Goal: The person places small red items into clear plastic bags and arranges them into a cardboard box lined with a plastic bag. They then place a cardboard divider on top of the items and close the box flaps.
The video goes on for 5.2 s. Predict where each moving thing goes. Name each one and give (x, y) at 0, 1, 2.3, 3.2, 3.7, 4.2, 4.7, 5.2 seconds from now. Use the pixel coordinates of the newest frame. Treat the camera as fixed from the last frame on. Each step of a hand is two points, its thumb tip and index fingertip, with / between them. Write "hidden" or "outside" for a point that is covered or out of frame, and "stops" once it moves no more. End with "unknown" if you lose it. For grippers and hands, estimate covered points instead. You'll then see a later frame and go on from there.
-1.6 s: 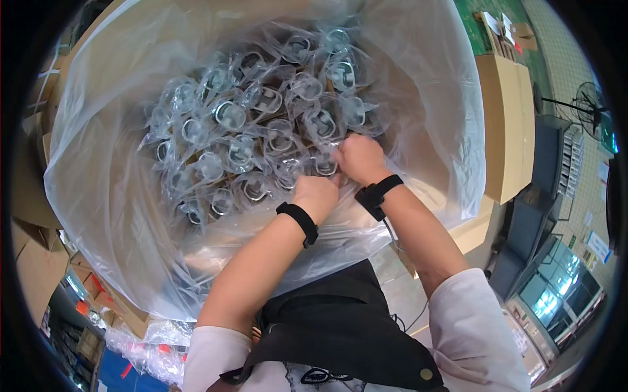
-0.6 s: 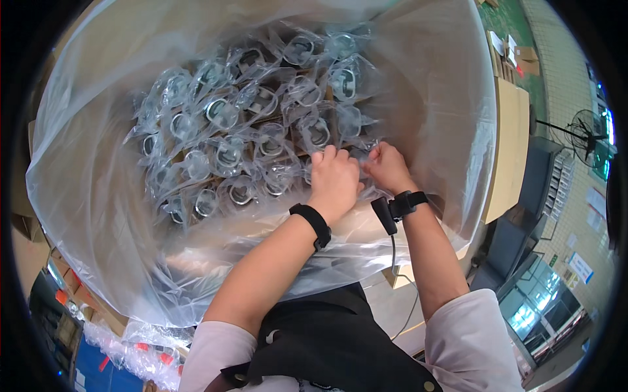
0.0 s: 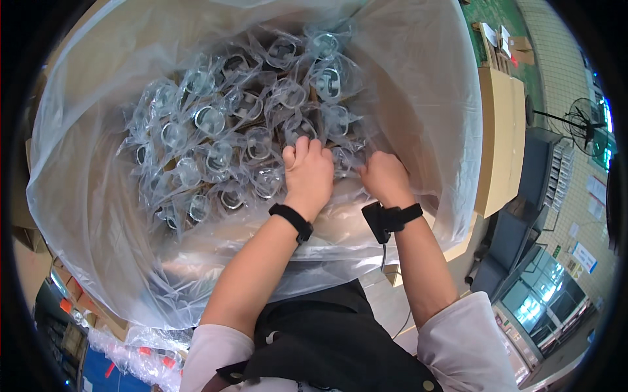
bunch of small red packets: hidden hidden hidden (75, 284) (72, 301) (77, 337) (112, 247) (234, 161)
small red packet: hidden hidden hidden hidden hidden hidden (381, 54) (332, 51)
left hand: (330, 169)/(326, 158) (323, 261)/(316, 240) (144, 372)/(148, 364) (71, 285)/(65, 268) (70, 314)/(65, 295) (69, 328)/(67, 315) (98, 238)/(105, 204) (237, 148)/(243, 122)
right hand: (361, 169)/(370, 172) (275, 147)/(275, 136) (86, 260)/(89, 255) (71, 298)/(63, 280) (78, 305)/(70, 289) (88, 351)/(74, 339) (402, 61)/(396, 48) (339, 38)/(340, 40)

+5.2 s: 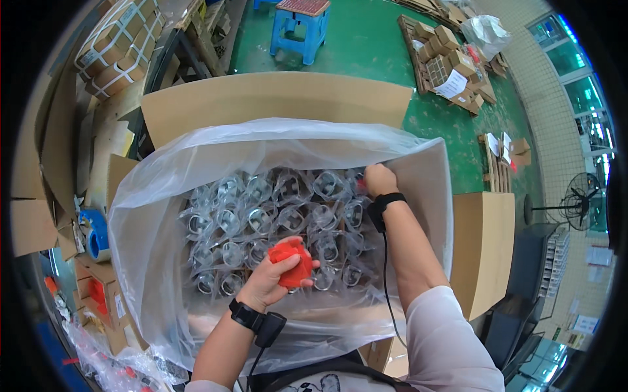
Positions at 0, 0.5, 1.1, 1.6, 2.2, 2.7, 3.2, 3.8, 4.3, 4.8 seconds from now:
bunch of small red packets: (291, 263) (296, 242) (279, 234) (260, 236) (246, 236) (230, 244) (222, 242) (203, 244) (202, 237) (196, 243)
small red packet: hidden hidden hidden (305, 208) (296, 183) stops
small red packet: hidden hidden hidden hidden (272, 230) (269, 188) hidden hidden hidden hidden
left hand: (298, 257)/(301, 238) (301, 242)/(304, 220) (281, 234)/(284, 212) (269, 232)/(267, 221) (257, 233)/(257, 219) (233, 240)/(236, 226) (227, 237)/(229, 227) (203, 239)/(205, 228) (206, 235)/(208, 223) (190, 236)/(190, 232)
right hand: (368, 175)/(368, 176) (362, 181)/(362, 178) (342, 183)/(343, 174) (296, 215)/(301, 210) (273, 236)/(275, 222) (276, 183)/(279, 181) (231, 247)/(238, 230) (225, 178)/(223, 169) (207, 225)/(208, 219) (202, 202)/(202, 197)

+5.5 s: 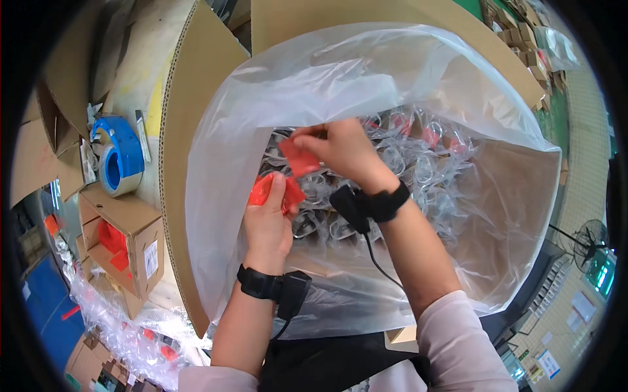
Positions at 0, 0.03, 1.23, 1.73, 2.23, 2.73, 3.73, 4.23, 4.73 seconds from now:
bunch of small red packets: (276, 192) (275, 195) (327, 214) (341, 210) (371, 208) (380, 215) (410, 220) (435, 242) (422, 236)
small red packet: (299, 156) (296, 148) (279, 147) stops
small red packet: hidden hidden (359, 206) (364, 155) stops
small red packet: hidden hidden hidden (365, 215) (405, 166) (394, 168) stops
small red packet: hidden hidden hidden hidden hidden (458, 192) (431, 181) stops
small red packet: hidden hidden hidden hidden hidden hidden (453, 219) (453, 242) (453, 214)
left hand: (274, 176)/(273, 173) (275, 178)/(275, 175) (345, 206)/(346, 204) (356, 210)/(354, 200) (378, 203)/(381, 195) (395, 213)/(393, 209) (429, 224)/(424, 220) (438, 249)/(436, 248) (429, 245)/(429, 245)
right hand: (296, 143)/(292, 134) (297, 139)/(294, 130) (370, 210)/(367, 200) (375, 208)/(376, 190) (419, 165)/(423, 165) (459, 196)/(455, 200) (458, 219)/(454, 213) (444, 245)/(441, 234) (452, 219)/(458, 215)

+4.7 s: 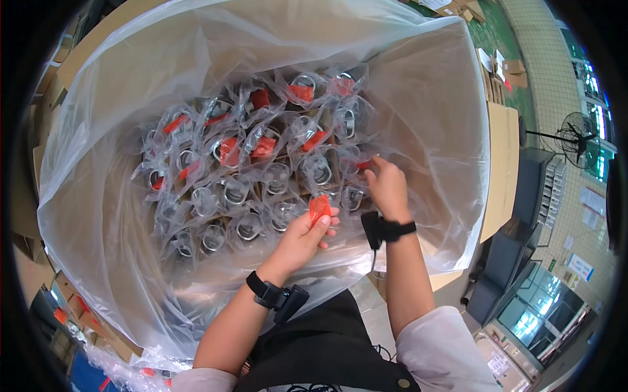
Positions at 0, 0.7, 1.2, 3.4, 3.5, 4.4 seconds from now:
bunch of small red packets: (319, 208) (304, 230) hidden hidden hidden hidden
bunch of small red packets: hidden hidden hidden (71, 287) (70, 286) (75, 356)
left hand: (329, 216)/(337, 214) (298, 210)/(315, 218) (254, 207)/(262, 201) (76, 298)/(66, 283) (77, 298)/(66, 285) (76, 356)/(73, 332)
right hand: (366, 170)/(374, 162) (308, 236)/(301, 217) (286, 193)/(285, 186) (68, 297)/(70, 288) (68, 295)/(70, 288) (78, 357)/(61, 349)

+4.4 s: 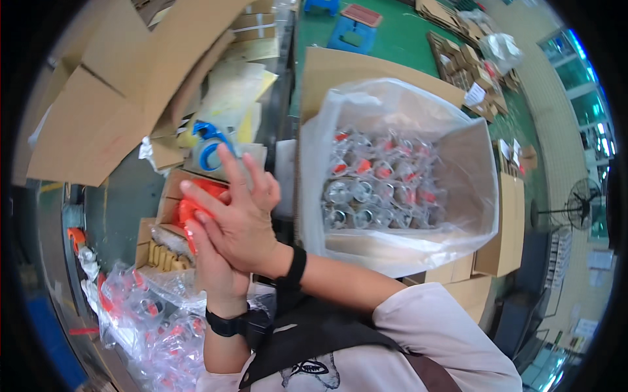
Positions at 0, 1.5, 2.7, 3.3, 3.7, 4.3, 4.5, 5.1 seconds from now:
bunch of small red packets: (194, 216) (357, 226) (330, 235) (309, 235) (319, 234) (327, 252) (337, 256) (342, 254)
small red packet: hidden (371, 217) (335, 194) stops
small red packet: hidden hidden (351, 216) hidden hidden hidden hidden (310, 194)
small red packet: hidden hidden hidden hidden hidden (341, 220) (320, 219) (309, 220)
left hand: (190, 219)/(224, 193) (357, 222)/(354, 217) (332, 227)/(327, 223) (308, 225)/(302, 221) (319, 225)/(314, 220) (327, 242)/(325, 238) (337, 247)/(339, 244) (343, 244)/(347, 243)
right hand: (209, 214)/(194, 188) (368, 223)/(367, 220) (358, 210)/(355, 204) (318, 194)/(318, 195) (309, 188)/(311, 188) (343, 207)/(346, 208) (328, 212)/(329, 208) (356, 215)/(356, 210)

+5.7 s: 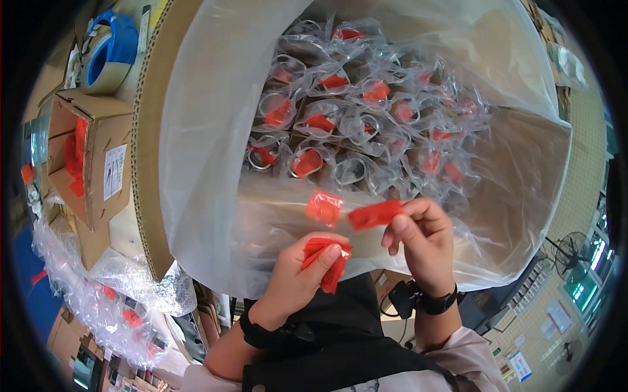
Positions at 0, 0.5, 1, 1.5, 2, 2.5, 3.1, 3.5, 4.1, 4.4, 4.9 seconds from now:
bunch of small red packets: (326, 261) (335, 261) (320, 266) (335, 260) (381, 268) (410, 254) (412, 249) (383, 255) (47, 174) hidden hidden
small red packet: (375, 215) (358, 169) stops
small red packet: (324, 207) (360, 200) (395, 194) (425, 189) (386, 191) stops
small red packet: hidden hidden hidden hidden hidden (402, 263) (415, 191) stops
small red packet: hidden hidden hidden hidden hidden hidden (415, 257) (437, 198) (437, 198) (437, 198) hidden
left hand: (337, 248)/(343, 244) (348, 250)/(351, 242) (333, 253)/(335, 245) (343, 253)/(351, 237) (393, 260)/(390, 256) (421, 250)/(414, 245) (425, 249)/(420, 238) (394, 255)/(395, 240) (54, 165)/(49, 151) (424, 272)/(439, 244) (424, 251)/(420, 248)
right hand: (393, 224)/(394, 218) (377, 194)/(377, 184) (302, 157)/(303, 155) (433, 199)/(438, 197) (412, 235)/(411, 218) (438, 257)/(436, 254) (444, 250)/(441, 244) (454, 213)/(458, 209) (453, 232)/(456, 218) (420, 296)/(423, 280) (431, 208)/(433, 202)

